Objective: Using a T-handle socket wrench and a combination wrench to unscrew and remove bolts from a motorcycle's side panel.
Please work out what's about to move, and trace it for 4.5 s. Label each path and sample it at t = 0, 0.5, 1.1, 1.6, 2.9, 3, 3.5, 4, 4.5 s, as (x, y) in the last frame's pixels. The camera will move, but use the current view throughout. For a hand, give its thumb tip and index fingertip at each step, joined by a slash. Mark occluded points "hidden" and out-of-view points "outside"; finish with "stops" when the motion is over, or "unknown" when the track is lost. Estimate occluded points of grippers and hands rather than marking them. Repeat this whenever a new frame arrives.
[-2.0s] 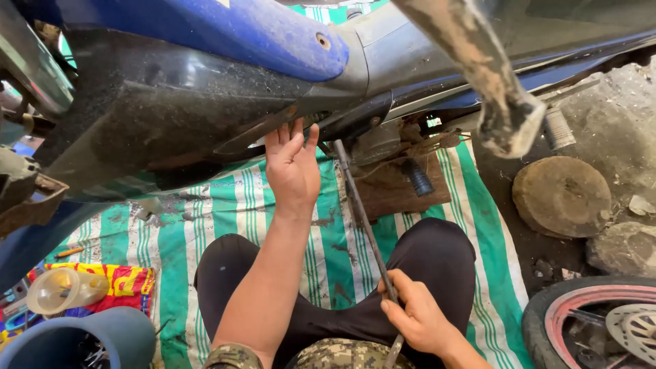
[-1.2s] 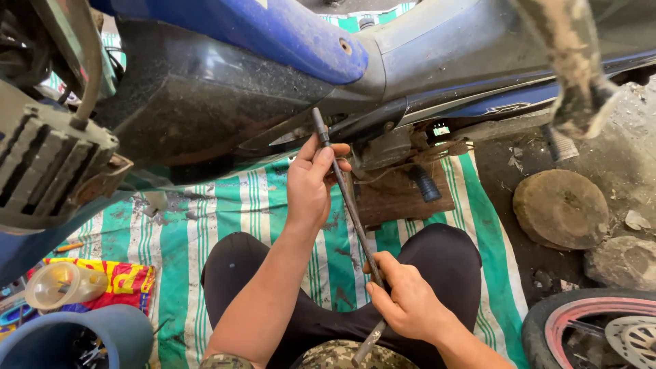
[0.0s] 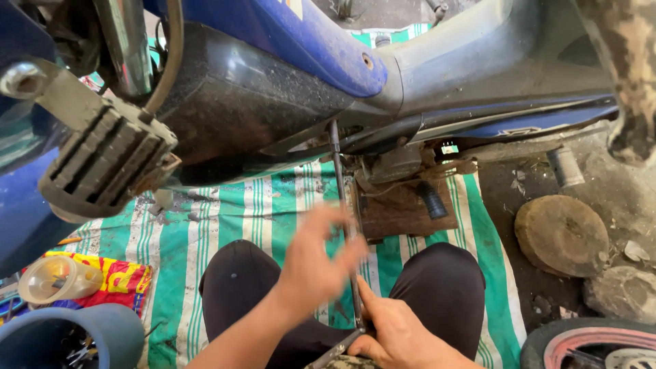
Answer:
T-handle socket wrench: (346, 231) (355, 225) (364, 229) (364, 232) (367, 228) (368, 229) (354, 228) (362, 228) (356, 230)
left hand: (364, 250)/(353, 227) (368, 355)/(378, 337) (380, 306)/(385, 319) (363, 184)/(352, 194) (358, 165)/(358, 168) (356, 165)/(352, 169) (350, 163)/(347, 161) (347, 159)/(351, 159) (341, 160)/(349, 160)
right hand: (346, 352)/(357, 273) (378, 332)/(376, 273) (375, 263)/(345, 250) (367, 256)/(356, 253) (376, 250)/(370, 237) (373, 250)/(367, 237) (359, 248)/(352, 236) (365, 246)/(360, 235) (366, 250)/(350, 233)

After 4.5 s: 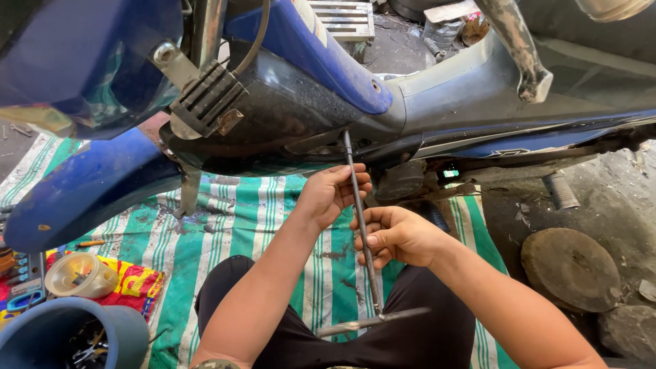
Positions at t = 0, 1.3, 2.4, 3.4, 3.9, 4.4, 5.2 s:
left hand: (351, 165)/(358, 167) (359, 167)/(361, 166) (353, 172)/(354, 176) (355, 173)/(358, 176) (356, 176)/(352, 183) (353, 171)/(355, 174) (350, 173)/(357, 177)
right hand: (369, 239)/(356, 226) (375, 244)/(365, 230) (372, 253)/(361, 239) (373, 243)/(358, 232) (372, 243)/(360, 232) (366, 249)/(361, 238) (364, 246)/(359, 238)

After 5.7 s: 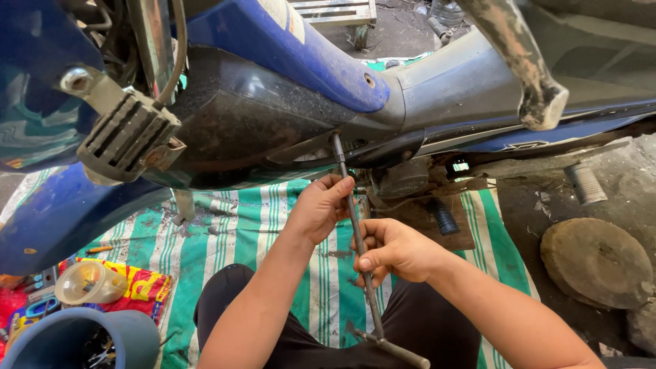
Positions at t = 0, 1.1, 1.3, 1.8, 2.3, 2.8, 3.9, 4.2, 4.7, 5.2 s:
left hand: (347, 180)/(346, 185) (341, 173)/(349, 176) (345, 176)/(345, 182) (343, 177)/(345, 181) (337, 175)/(348, 176) (339, 181)/(351, 176) (340, 181)/(342, 180) (335, 173)/(344, 168) (336, 180)/(347, 174) (338, 184)/(345, 181)
right hand: (362, 264)/(359, 249) (361, 259)/(357, 248) (361, 257)/(357, 249) (358, 261)/(353, 249) (358, 263)/(349, 252) (363, 262)/(350, 250) (365, 266)/(344, 250) stops

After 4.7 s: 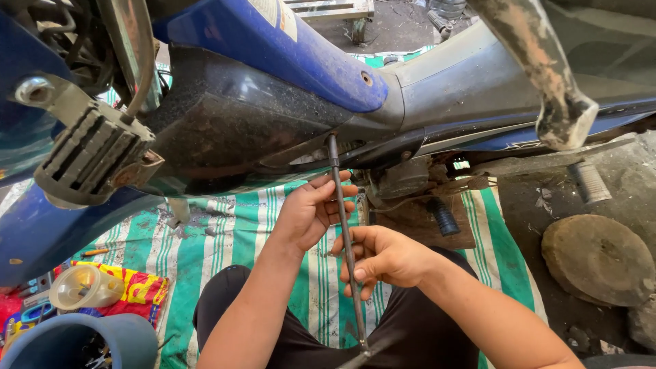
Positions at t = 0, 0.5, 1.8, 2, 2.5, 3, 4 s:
T-handle socket wrench: (347, 244) (347, 243) (336, 249) (341, 249) (346, 243) (351, 245) (249, 352)
small rusty bolt: hidden hidden (332, 138) (338, 138) (333, 140) (329, 155) hidden
left hand: (331, 181)/(342, 175) (333, 185)/(340, 182) (319, 151)/(341, 149) (332, 165)/(346, 162) (323, 148)/(339, 144) (314, 153)/(329, 144) (132, 327)/(142, 313)
right hand: (357, 274)/(337, 250) (365, 273)/(338, 253) (330, 285)/(327, 269) (340, 272)/(330, 259) (346, 271)/(338, 262) (358, 280)/(351, 273) (309, 353)/(301, 357)

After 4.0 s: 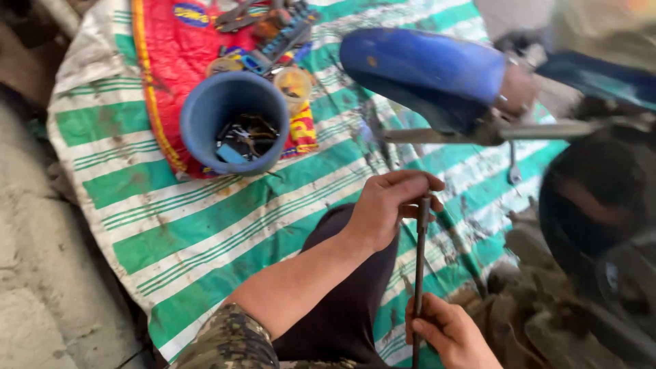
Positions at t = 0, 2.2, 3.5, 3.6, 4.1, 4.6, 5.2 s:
T-handle socket wrench: (419, 279) (463, 347) outside outside outside outside outside
left hand: (417, 177)/(433, 179) (442, 319)/(429, 313) (582, 364)/(575, 368) (579, 345)/(570, 342) (573, 308)/(580, 306) (582, 301)/(583, 303) (595, 298)/(599, 306)
right hand: (416, 323)/(406, 317) outside outside outside outside outside outside

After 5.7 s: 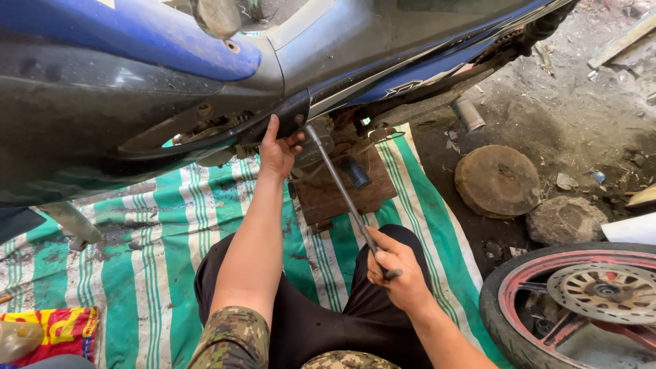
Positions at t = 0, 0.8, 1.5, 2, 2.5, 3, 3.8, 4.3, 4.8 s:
T-handle socket wrench: (348, 202) (327, 195) (332, 193) (337, 196) (333, 192) (335, 192) (327, 195) (329, 190) (335, 192)
left hand: (271, 117)/(291, 116) (271, 119)/(293, 115) (266, 112)/(303, 117) (265, 114)/(304, 117) (267, 117)/(302, 113) (267, 118)/(301, 115) (267, 118)/(301, 113) (268, 118)/(301, 114) (269, 120)/(306, 120)
right hand: (379, 253)/(362, 228) (347, 249)/(343, 222) (356, 250)/(348, 224) (357, 250)/(350, 222) (357, 245)/(349, 221) (359, 246)/(351, 221) (339, 251)/(339, 229) (369, 250)/(340, 217) (345, 250)/(344, 211)

